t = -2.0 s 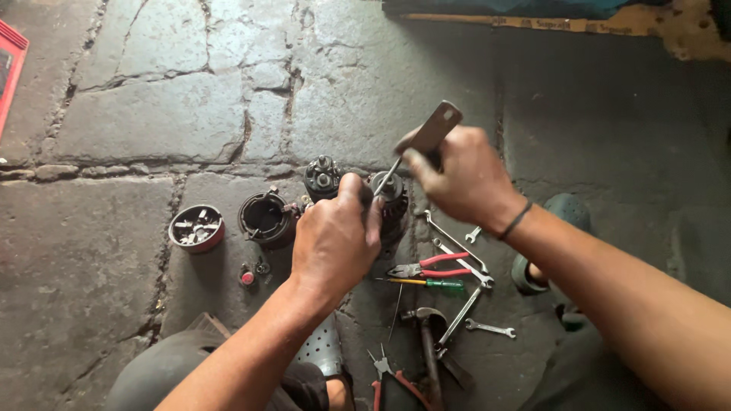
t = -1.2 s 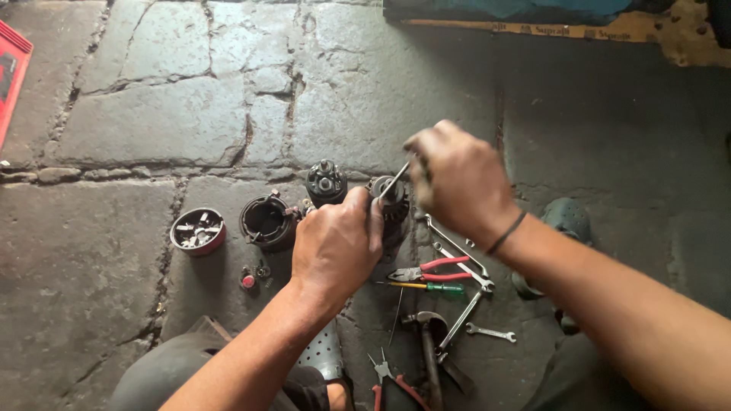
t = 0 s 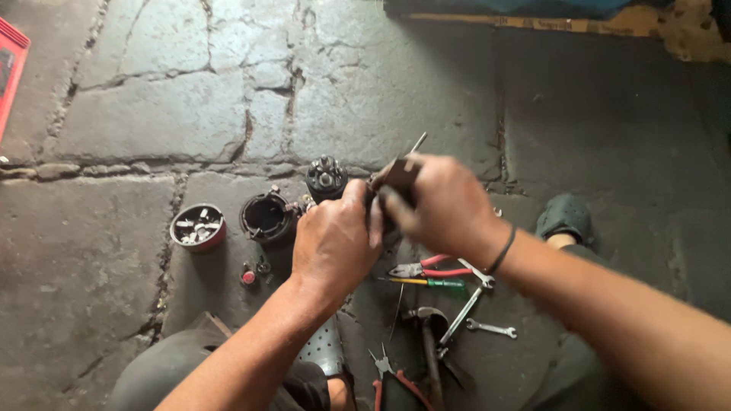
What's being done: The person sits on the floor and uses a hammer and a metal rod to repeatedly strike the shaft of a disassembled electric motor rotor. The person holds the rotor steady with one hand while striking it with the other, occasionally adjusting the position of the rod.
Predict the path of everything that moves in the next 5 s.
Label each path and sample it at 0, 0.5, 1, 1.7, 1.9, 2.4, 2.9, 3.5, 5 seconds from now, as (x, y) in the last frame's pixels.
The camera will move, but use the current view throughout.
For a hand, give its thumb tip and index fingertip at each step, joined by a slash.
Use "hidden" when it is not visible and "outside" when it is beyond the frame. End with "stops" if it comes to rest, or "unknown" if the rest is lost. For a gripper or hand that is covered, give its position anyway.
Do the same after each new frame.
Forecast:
long thin metal rod: (409, 152) (394, 174) (413, 147) (382, 188) (389, 183) (382, 182) (391, 177) (397, 170) (389, 173)
flat metal file strip: (399, 178) (431, 135) (400, 176) (411, 161) (411, 167) (422, 144) (420, 154) (438, 129) (426, 136)
right hand: (389, 184)/(385, 175) (407, 158)/(403, 151) (392, 186)/(385, 175) (394, 177)/(389, 166) (398, 175)/(399, 165) (398, 171)/(392, 163) (402, 169)/(397, 159) (410, 152)/(408, 147) (404, 156)/(401, 150)

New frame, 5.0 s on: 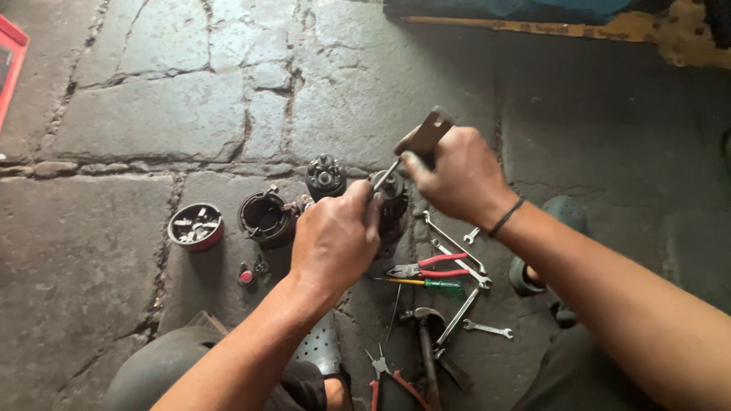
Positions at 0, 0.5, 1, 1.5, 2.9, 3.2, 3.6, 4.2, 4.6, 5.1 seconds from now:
long thin metal rod: (389, 172) (399, 150) (440, 135) (440, 142) (417, 150) (425, 154) (397, 147) (397, 87) (405, 152) (420, 150)
flat metal file strip: (426, 136) (460, 112) (428, 181) (513, 144) (479, 214) (478, 283) (482, 292) (489, 306) (493, 315) (493, 315)
left hand: (381, 196)/(368, 205) (379, 188)/(366, 205) (389, 193)/(403, 206) (382, 182)/(400, 208) (384, 188)/(402, 196) (401, 174)/(408, 199) (380, 163)/(394, 182) (345, 167)/(361, 171) (357, 188)/(352, 189) (374, 191)/(380, 200)
right hand: (404, 156)/(401, 150) (433, 129)/(426, 145) (419, 207)/(388, 167) (498, 153)/(465, 107) (466, 225)/(476, 213) (475, 299)/(484, 290) (447, 327)/(454, 315) (432, 295)/(437, 289) (489, 244)/(483, 238) (490, 256)/(482, 239)

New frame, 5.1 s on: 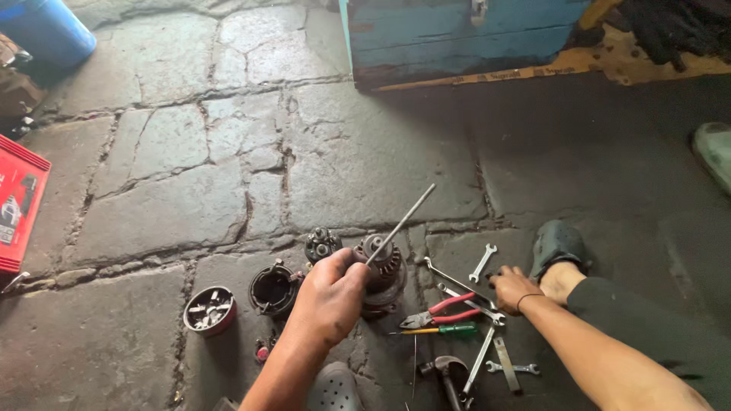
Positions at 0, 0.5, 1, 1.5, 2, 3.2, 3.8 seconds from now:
long thin metal rod: (400, 225) (403, 229) (390, 227) (388, 229) (377, 234) (400, 225) (403, 258)
small dark sandpaper piece: (491, 276) (489, 280) (467, 209) (424, 232) (401, 218) (388, 253) (398, 243)
left hand: (364, 268)/(372, 274) (363, 258)/(375, 281) (378, 270)/(388, 281) (372, 277)/(383, 292) (370, 276)/(378, 304) (388, 280)/(391, 316) (393, 285)/(397, 321)
right hand: (502, 303)/(491, 287) (494, 303)/(487, 291) (463, 214)/(471, 189) (430, 244)/(424, 223) (404, 219)/(403, 217) (386, 252)/(383, 246) (401, 241)/(401, 239)

